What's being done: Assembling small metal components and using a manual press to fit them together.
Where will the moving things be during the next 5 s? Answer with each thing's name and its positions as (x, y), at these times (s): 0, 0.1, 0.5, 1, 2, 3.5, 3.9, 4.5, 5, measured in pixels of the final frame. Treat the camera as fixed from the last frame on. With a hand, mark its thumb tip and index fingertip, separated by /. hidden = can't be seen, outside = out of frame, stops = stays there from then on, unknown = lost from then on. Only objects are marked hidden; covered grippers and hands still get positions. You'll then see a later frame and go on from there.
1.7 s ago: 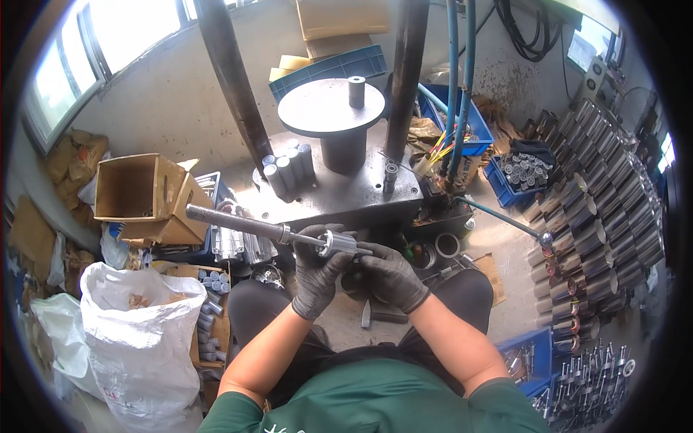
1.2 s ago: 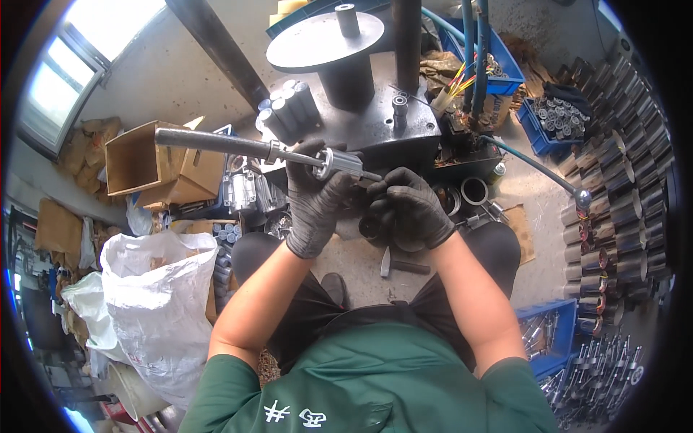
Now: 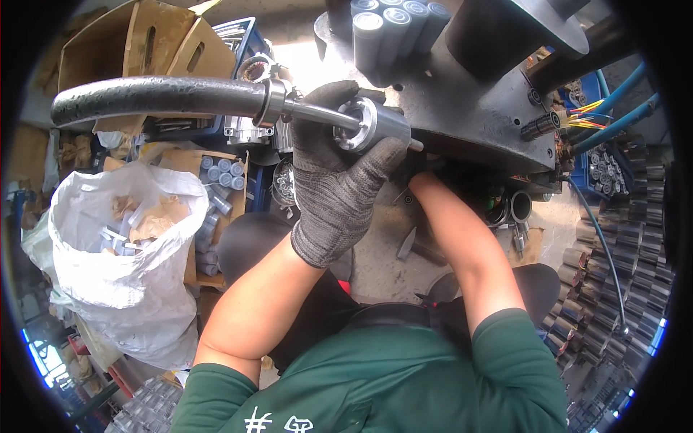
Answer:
metal rotor with shaft: (375, 126) (375, 124) (380, 122) (374, 128) (366, 138) (312, 110) (312, 113) (325, 117) (363, 123)
long dark steel tube: (157, 95) (162, 85) (171, 75) (160, 94) (169, 95) (200, 84) (201, 87) (204, 78) (174, 76)
small ball bearing: hidden hidden hidden hidden (406, 167) (359, 141) (358, 143) (365, 147) (410, 156)
left hand: (403, 145)/(342, 81) (404, 145)/(345, 85) (396, 135)/(345, 80) (400, 146)/(333, 82) (395, 160)/(339, 101) (345, 119)/(279, 65) (332, 111)/(279, 66) (359, 122)/(291, 67) (377, 127)/(331, 75)
right hand: (373, 151)/(376, 132) (374, 147)/(377, 130) (380, 150)/(382, 134) (409, 194)/(407, 185) (417, 177)/(404, 151) (380, 199)/(384, 190) (395, 162)/(393, 144) (371, 144)/(365, 127) (433, 219)/(434, 204)

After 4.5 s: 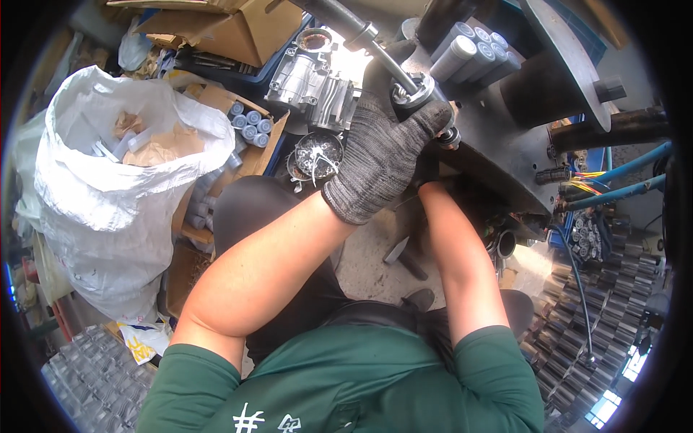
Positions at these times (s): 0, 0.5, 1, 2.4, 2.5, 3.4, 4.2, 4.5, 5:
metal rotor with shaft: (424, 101) (452, 119) (583, 119) (610, 46) (613, 47) (617, 59) stops
long dark steel tube: (330, 14) outside hidden hidden hidden hidden hidden hidden hidden
blue press lever with ball knob: (579, 284) (579, 284) (577, 276) (567, 282) (566, 282) (557, 288) (558, 287) (590, 284) (569, 282)
small ball bearing: (448, 137) (476, 159) (586, 159) hidden hidden hidden hidden hidden hidden
left hand: (456, 116)/(407, 48) (473, 125)/(434, 71) (604, 148)/(568, 57) unknown
right hand: (395, 147)/(395, 130) (436, 230)/(439, 218) (582, 322)/(596, 305) (563, 340)/(566, 328) (559, 341)/(561, 332) (545, 345)/(548, 334) (549, 346)/(548, 338) (625, 307)/(632, 299) (576, 329)/(584, 318)

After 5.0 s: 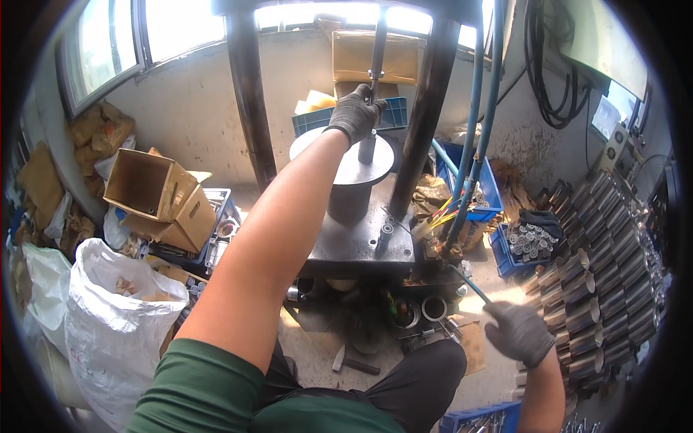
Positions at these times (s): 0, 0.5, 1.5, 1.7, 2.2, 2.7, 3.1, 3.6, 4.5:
metal rotor with shaft: (371, 115) (372, 114) (372, 116) (371, 116) (371, 115) (371, 117) (371, 115) (371, 115) (325, 302)
long dark steel tube: (379, 43) (378, 44) (378, 45) (378, 46) (377, 47) (377, 49) (381, 56) (377, 55) (317, 208)
blue press lever with ball knob: (478, 291) (475, 297) (476, 301) (476, 299) (477, 298) (477, 295) (488, 252) (489, 238) (500, 249)
small ball bearing: hidden hidden hidden hidden hidden hidden (369, 131) (368, 132) (326, 327)
left hand: (385, 105)/(372, 101) (384, 107)/(371, 101) (385, 105)/(372, 100) (385, 105)/(373, 100) (384, 105)/(372, 100) (384, 104)/(372, 100) (389, 77)/(376, 75) (386, 70)/(381, 71) (317, 229)/(328, 245)
right hand: (495, 318)/(495, 303) (482, 342)/(482, 333) (486, 346)/(485, 337) (486, 347)/(484, 339) (491, 340)/(489, 332) (496, 330)/(493, 321) (525, 198)/(523, 192) (514, 170)/(519, 147) (512, 196)/(521, 187)

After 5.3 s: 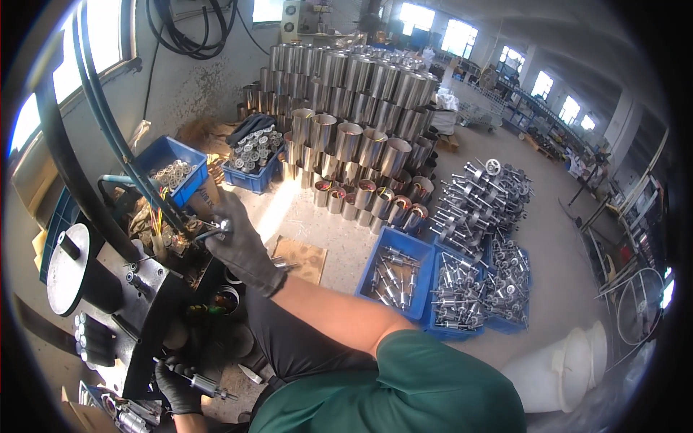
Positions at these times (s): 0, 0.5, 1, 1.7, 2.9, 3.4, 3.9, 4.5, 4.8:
metal rotor with shaft: (204, 383) (233, 368) (371, 298) (378, 291) hidden hidden hidden hidden hidden
long dark steel tube: (162, 365) (165, 351) (126, 328) stops
metal rotor with shaft: (279, 267) (279, 267) (279, 267) (279, 267) (281, 273) (259, 276) (222, 280) (180, 359) (179, 356)
small ball bearing: hidden hidden hidden hidden (135, 268) (135, 268) (139, 263) (145, 258) (141, 255)
left hand: (158, 356)/(169, 358) (185, 347)/(185, 339) (208, 382)/(204, 378) (221, 389)/(214, 385) (236, 398)/(230, 397) (237, 383)/(231, 381) (217, 338)/(210, 331) (179, 349)/(172, 344) (183, 349)/(175, 342)
right hand: (208, 246)/(219, 203) (212, 357)/(196, 344) (363, 289)/(364, 289) (376, 291)/(379, 282) (285, 279)/(286, 269) (300, 291)/(302, 286) (232, 285)/(218, 270) (143, 273)/(139, 263) (139, 267)/(139, 262)

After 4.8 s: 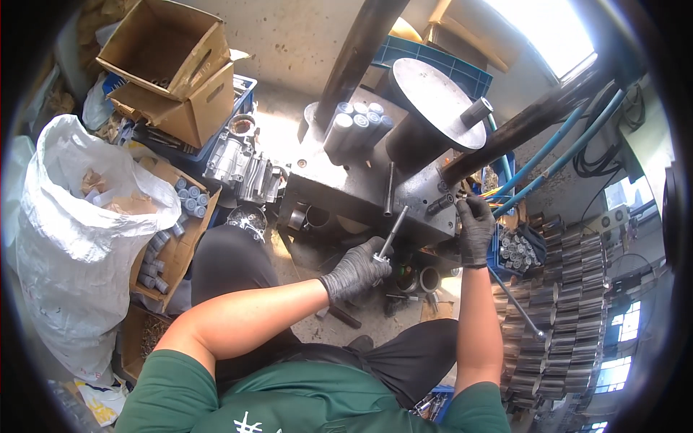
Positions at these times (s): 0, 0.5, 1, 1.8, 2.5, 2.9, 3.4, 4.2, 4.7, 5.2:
metal rotor with shaft: (379, 263) (365, 276) (363, 272) (351, 277) (354, 277) (365, 276) (374, 270) (367, 266) (372, 255) (369, 227)
small ball bearing: (461, 198) (436, 232) (408, 265) (399, 274) (397, 275) (415, 258) (421, 243) (396, 243) (373, 201) (339, 183)
left hand: (390, 270)/(389, 254) (380, 283)/(372, 271) (364, 283)/(357, 272) (354, 287)/(348, 276) (352, 287)/(347, 276) (372, 284)/(363, 275) (383, 276)/(375, 270) (378, 269)/(371, 265) (385, 246)/(385, 234) (372, 229)/(368, 208)
right hand: (459, 203)/(461, 201) (419, 251)/(407, 247) (409, 271)/(407, 258) (397, 283)/(397, 271) (393, 280)/(396, 273) (427, 254)/(409, 248) (424, 248)/(417, 233) (408, 238)/(387, 234) (447, 204)/(454, 193) (450, 199)/(455, 198)

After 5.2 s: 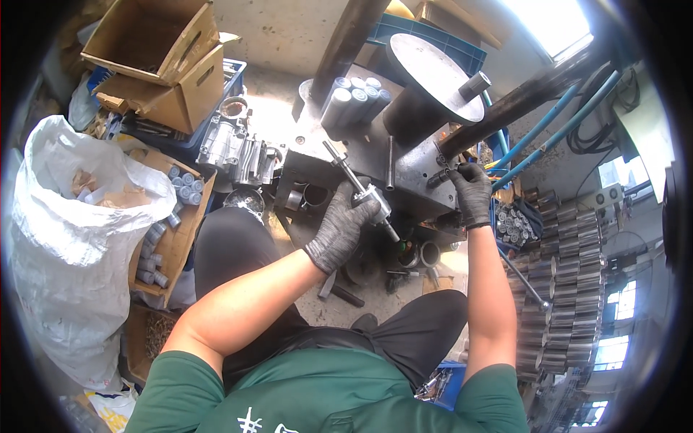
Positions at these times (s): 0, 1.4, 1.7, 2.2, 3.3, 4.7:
long dark steel tube: (391, 161) (391, 161) (391, 161) (388, 154) outside (504, 4)
blue press lever with ball knob: (514, 267) (514, 267) (514, 267) (512, 258) (530, 261) (505, 277)
metal rotor with shaft: (372, 202) (386, 243) (384, 254) (383, 233) (487, 44) (483, 56)
small ball bearing: (339, 159) (384, 196) (387, 208) (386, 187) (496, 6) (507, 26)
small ball bearing: (454, 170) (387, 273) (383, 282) (383, 259) (485, 67) hidden
left hand: (376, 204)/(369, 183) (397, 239)/(392, 225) (397, 252)/(389, 241) (397, 227)/(390, 216) (498, 52)/(496, 34) (500, 58)/(486, 44)
right hand: (450, 173)/(455, 171) (400, 268)/(396, 258) (498, 281)/(493, 272) (516, 291)/(530, 263) (512, 290)/(509, 285) (478, 322)/(479, 326)

